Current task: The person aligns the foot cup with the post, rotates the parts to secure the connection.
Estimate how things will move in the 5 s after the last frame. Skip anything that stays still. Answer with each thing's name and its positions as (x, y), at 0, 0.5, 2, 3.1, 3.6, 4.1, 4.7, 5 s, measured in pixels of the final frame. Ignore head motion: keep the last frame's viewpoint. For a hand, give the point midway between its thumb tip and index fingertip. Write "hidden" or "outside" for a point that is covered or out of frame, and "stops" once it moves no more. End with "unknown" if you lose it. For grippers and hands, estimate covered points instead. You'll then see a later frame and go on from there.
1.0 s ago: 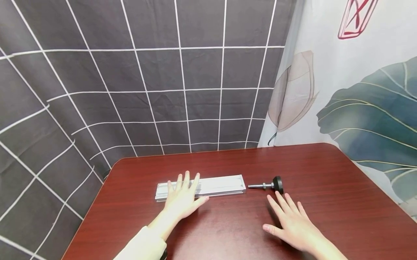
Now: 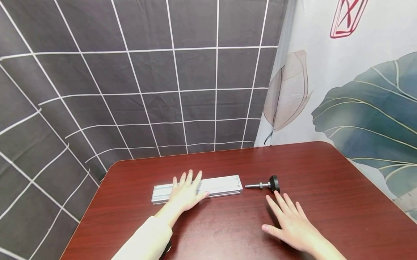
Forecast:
left hand: (207, 183) (213, 185) (212, 190) (208, 185) (204, 188) (205, 190) (203, 193) (204, 194)

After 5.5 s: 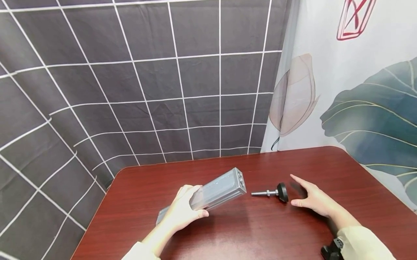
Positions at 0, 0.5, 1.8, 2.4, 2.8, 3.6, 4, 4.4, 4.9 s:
black foot cup with threaded bolt: (276, 193) (276, 193) (276, 192) (283, 187) (282, 176) (282, 170) (279, 172) (277, 171) (276, 173)
right hand: (294, 189) (291, 190) (284, 192) (292, 188) (292, 177) (291, 171) (287, 172) stops

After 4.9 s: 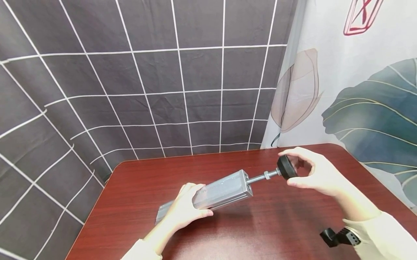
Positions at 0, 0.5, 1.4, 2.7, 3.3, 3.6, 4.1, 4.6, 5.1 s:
right hand: (287, 169) (285, 165) (286, 170) (282, 173) (285, 175) (286, 175) (281, 170) (283, 176) (280, 175)

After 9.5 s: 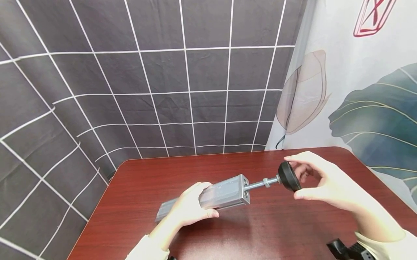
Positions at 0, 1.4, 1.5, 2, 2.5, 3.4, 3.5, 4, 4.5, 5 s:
black foot cup with threaded bolt: (279, 178) (280, 179) (280, 180) (280, 181) (282, 182) (281, 184) (281, 183) (281, 183) (282, 185) (283, 187)
right hand: (294, 181) (300, 184) (300, 185) (298, 181) (296, 179) (294, 182) (294, 182) (297, 187) (296, 184) (296, 191)

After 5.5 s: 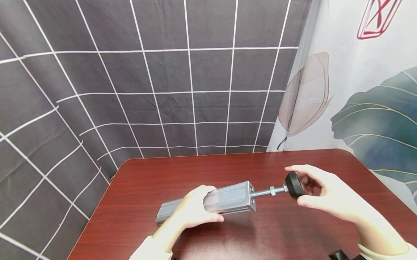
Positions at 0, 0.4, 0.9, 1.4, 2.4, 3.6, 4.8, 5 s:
black foot cup with threaded bolt: (285, 188) (283, 186) (282, 184) (281, 181) (283, 185) (286, 184) (287, 187) (289, 190)
right hand: (295, 187) (300, 186) (295, 186) (298, 182) (296, 181) (305, 191) stops

